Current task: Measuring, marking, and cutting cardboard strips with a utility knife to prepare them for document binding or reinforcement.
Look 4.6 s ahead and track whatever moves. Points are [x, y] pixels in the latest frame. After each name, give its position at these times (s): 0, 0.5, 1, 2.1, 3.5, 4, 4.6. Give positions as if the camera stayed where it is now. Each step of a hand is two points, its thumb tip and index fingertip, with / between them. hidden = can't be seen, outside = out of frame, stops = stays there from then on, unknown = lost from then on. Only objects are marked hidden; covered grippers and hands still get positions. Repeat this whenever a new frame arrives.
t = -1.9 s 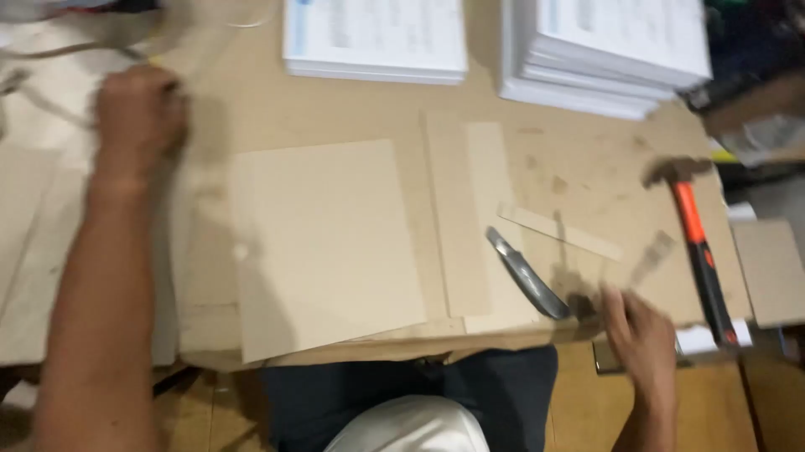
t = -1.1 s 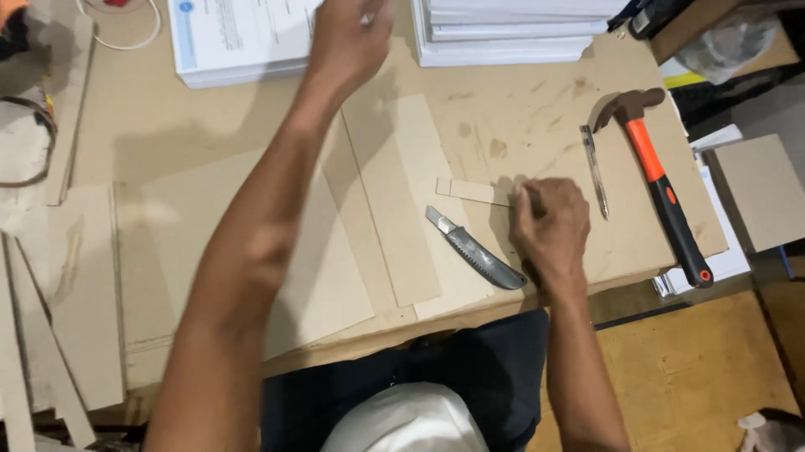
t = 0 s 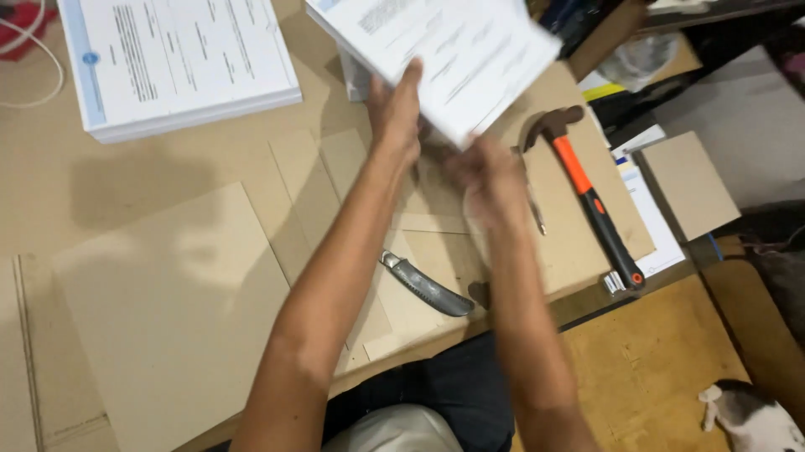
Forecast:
printed document bundle with blue header: [440, 50] [259, 269] [234, 304] [222, 315] [228, 317] [202, 314] [186, 318]
left hand: [418, 62]/[395, 63] [196, 299]/[196, 269] [313, 386]/[288, 350] [253, 403]/[284, 372] [230, 421]/[175, 384] [122, 390]/[133, 352] [94, 394]/[125, 358]
right hand: [473, 133]/[463, 138] [369, 299]/[354, 268] [349, 320]/[331, 306] [353, 331]/[342, 300] [322, 313]/[341, 267] [260, 319]/[279, 268] [250, 327]/[287, 265]

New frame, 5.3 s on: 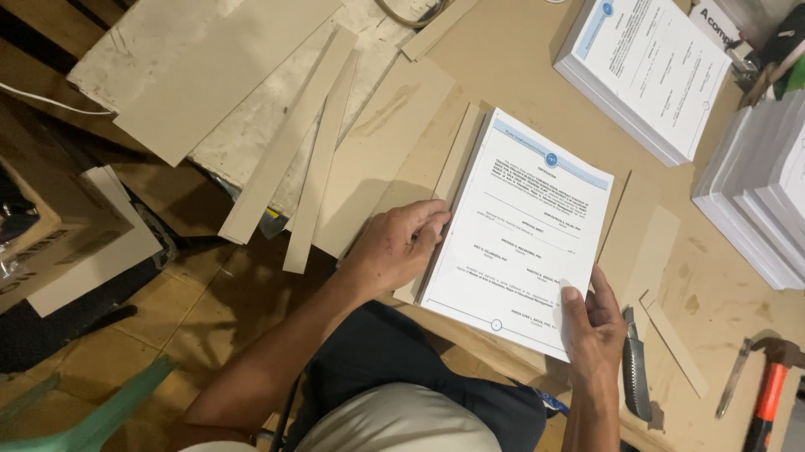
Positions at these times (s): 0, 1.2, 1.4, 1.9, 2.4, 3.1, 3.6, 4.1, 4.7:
clear ballpoint pen: [733, 378] [733, 378] [733, 378] [733, 378] [733, 378] [712, 357] hidden hidden [638, 297]
short cardboard strip with pen marks: [674, 344] [674, 344] [674, 344] [674, 344] [666, 352] [394, 125] [459, 139] [445, 143] [464, 144]
left hand: [435, 226]/[445, 204] [443, 231]/[445, 199] [446, 241]/[450, 204] [435, 281]/[449, 226] [530, 316]/[573, 312] [436, 177]/[418, 178] [477, 201]/[459, 193] [462, 219]/[467, 208] [465, 221]/[471, 204]
right hand: [569, 290]/[589, 262] [571, 289]/[593, 269] [568, 290]/[589, 267] [706, 369]/[711, 356] [661, 374]/[644, 351] [668, 396]/[706, 368] unknown

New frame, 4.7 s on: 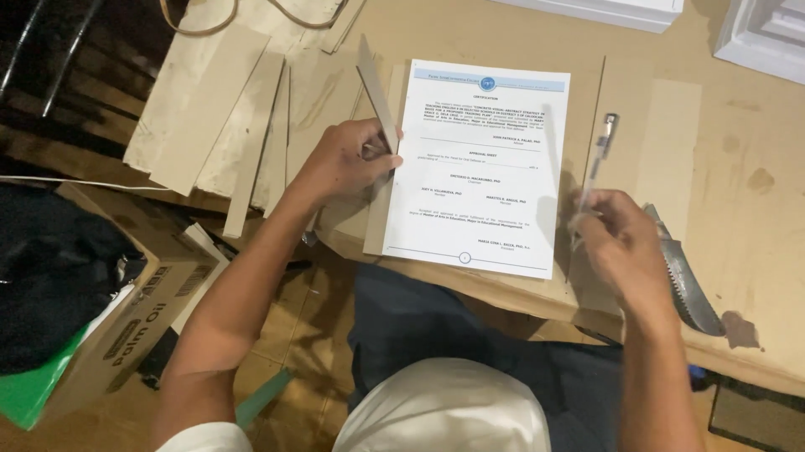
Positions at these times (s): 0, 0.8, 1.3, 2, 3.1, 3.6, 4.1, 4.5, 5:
clear ballpoint pen: [594, 176] [565, 172] [495, 190] [460, 155] [458, 154] [543, 175] outside [800, 258] [804, 272]
short cardboard strip with pen marks: [379, 95] [389, 100] [386, 95] [385, 98] [381, 100] [331, 100] [313, 145] [337, 151] [489, 241]
left hand: [397, 162]/[403, 145] [402, 162]/[401, 138] [402, 162]/[401, 139] [395, 164]/[396, 142] [394, 164]/[397, 143] [385, 166]/[366, 153] [386, 239]/[410, 210] [397, 260]/[427, 238] [447, 302]/[480, 292]
right hand: [581, 219]/[574, 218] [576, 200]/[569, 182] [504, 208]/[487, 198] [438, 157]/[419, 151] [436, 162]/[418, 158] [522, 189]/[512, 156] outside outside/[804, 261] [721, 275]/[790, 251]

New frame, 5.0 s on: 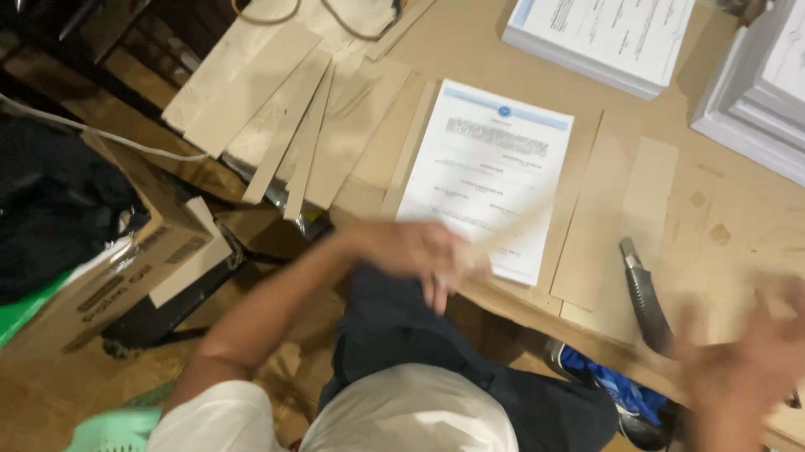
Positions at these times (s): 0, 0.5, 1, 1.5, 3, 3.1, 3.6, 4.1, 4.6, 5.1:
printed document bundle with blue header: [485, 180] [483, 177] [483, 178] [487, 180] hidden hidden hidden [621, 32] stops
short cardboard strip with pen marks: [503, 235] [559, 252] [531, 256] [530, 261] [664, 298] [729, 304] [671, 332] [578, 254] [586, 275] [632, 295]
dark grey utility knife: [644, 299] [644, 299] [644, 299] [644, 299] [658, 266] [725, 266] [762, 289] stops
medium-width cardboard strip: [596, 208] [596, 208] [596, 208] [596, 208] [596, 208] [604, 193] [572, 181] [496, 151] stops
long narrow cardboard strip: hidden hidden hidden hidden hidden hidden [630, 196] [630, 196] [600, 160] [641, 190]
left hand: [462, 277]/[490, 278] [429, 166]/[399, 137] [418, 158]/[416, 158] [448, 160]/[438, 147] [606, 121]/[595, 78] [615, 225]/[587, 143] [555, 190]/[546, 158] [468, 170]/[455, 128] [552, 264]/[555, 213] [546, 269]/[558, 234]
right hand: [696, 298]/[755, 280] [555, 275]/[566, 235] [523, 273]/[545, 232] [523, 264]/[546, 235] [653, 311]/[678, 278] [715, 320]/[752, 289] [651, 338]/[671, 323] [567, 269]/[598, 247] [561, 279]/[595, 256] [596, 285]/[603, 261]

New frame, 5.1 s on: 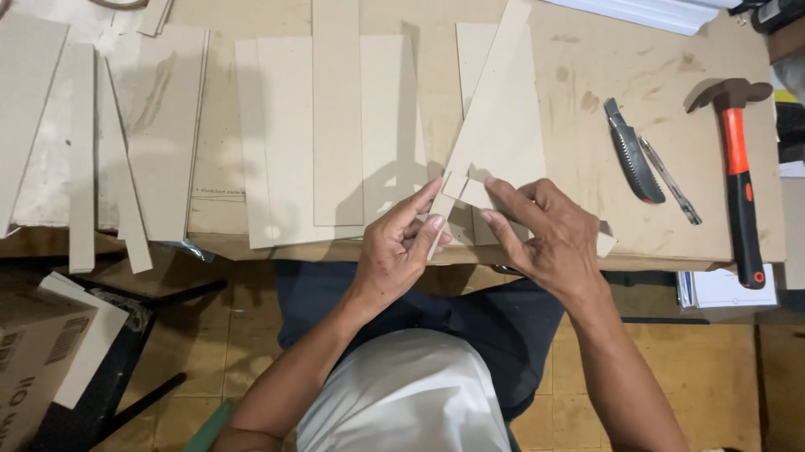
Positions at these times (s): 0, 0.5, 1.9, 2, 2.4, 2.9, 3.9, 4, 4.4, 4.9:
short cardboard strip with pen marks: [522, 213] [524, 209] [520, 200] [519, 200] [521, 198] [509, 198] [553, 204] stops
long narrow cardboard strip: [478, 119] [469, 120] [454, 114] [454, 114] [451, 110] [467, 227] [427, 255] [427, 253] [436, 251] [445, 250]
left hand: [437, 220]/[435, 178] [430, 224]/[429, 181] [426, 221]/[422, 179] [425, 221]/[421, 179] [426, 222]/[422, 178] [439, 267]/[435, 230] [450, 219]/[447, 174] stops
right hand: [488, 216]/[487, 189] [484, 208]/[478, 185] [476, 198]/[467, 173] [477, 197]/[466, 173] [476, 198]/[466, 173] [470, 210]/[476, 235] [486, 203]/[487, 174] [482, 201]/[483, 172] [476, 195]/[476, 168] [478, 195]/[476, 169]

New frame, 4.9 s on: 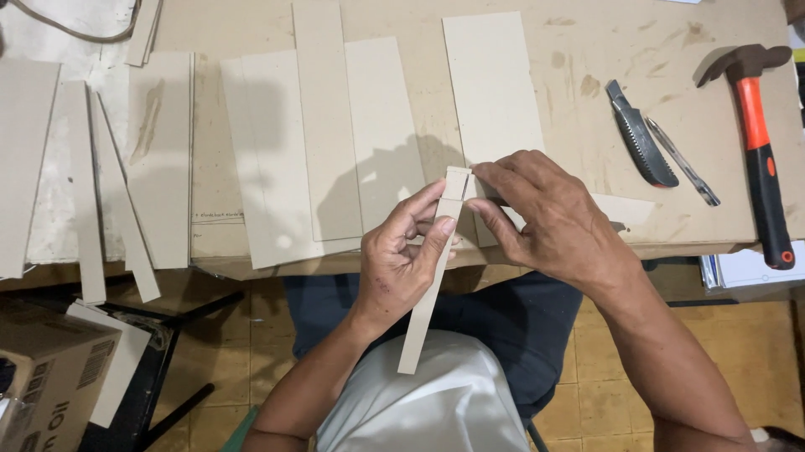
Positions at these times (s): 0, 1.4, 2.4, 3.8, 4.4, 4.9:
short cardboard strip with pen marks: [550, 198] hidden [227, 255] [501, 263] [515, 294] [581, 219]
long narrow cardboard strip: [434, 270] [431, 227] [123, 205] hidden hidden hidden
wide cardboard strip with glue stain: [159, 157] [159, 157] [159, 157] [253, 176] [468, 210] [465, 142]
narrow cardboard offcut: [83, 192] [83, 192] [186, 229] hidden hidden hidden
left hand: [450, 224]/[443, 183] [368, 182]/[355, 145] [127, 280]/[64, 254] [210, 254]/[241, 247] [419, 273]/[432, 249] [444, 203]/[437, 173]
right hand: [473, 200]/[469, 174] [442, 279]/[437, 279] [136, 240]/[167, 234] [483, 274]/[486, 241] [477, 274]/[471, 272] [554, 226]/[573, 189]

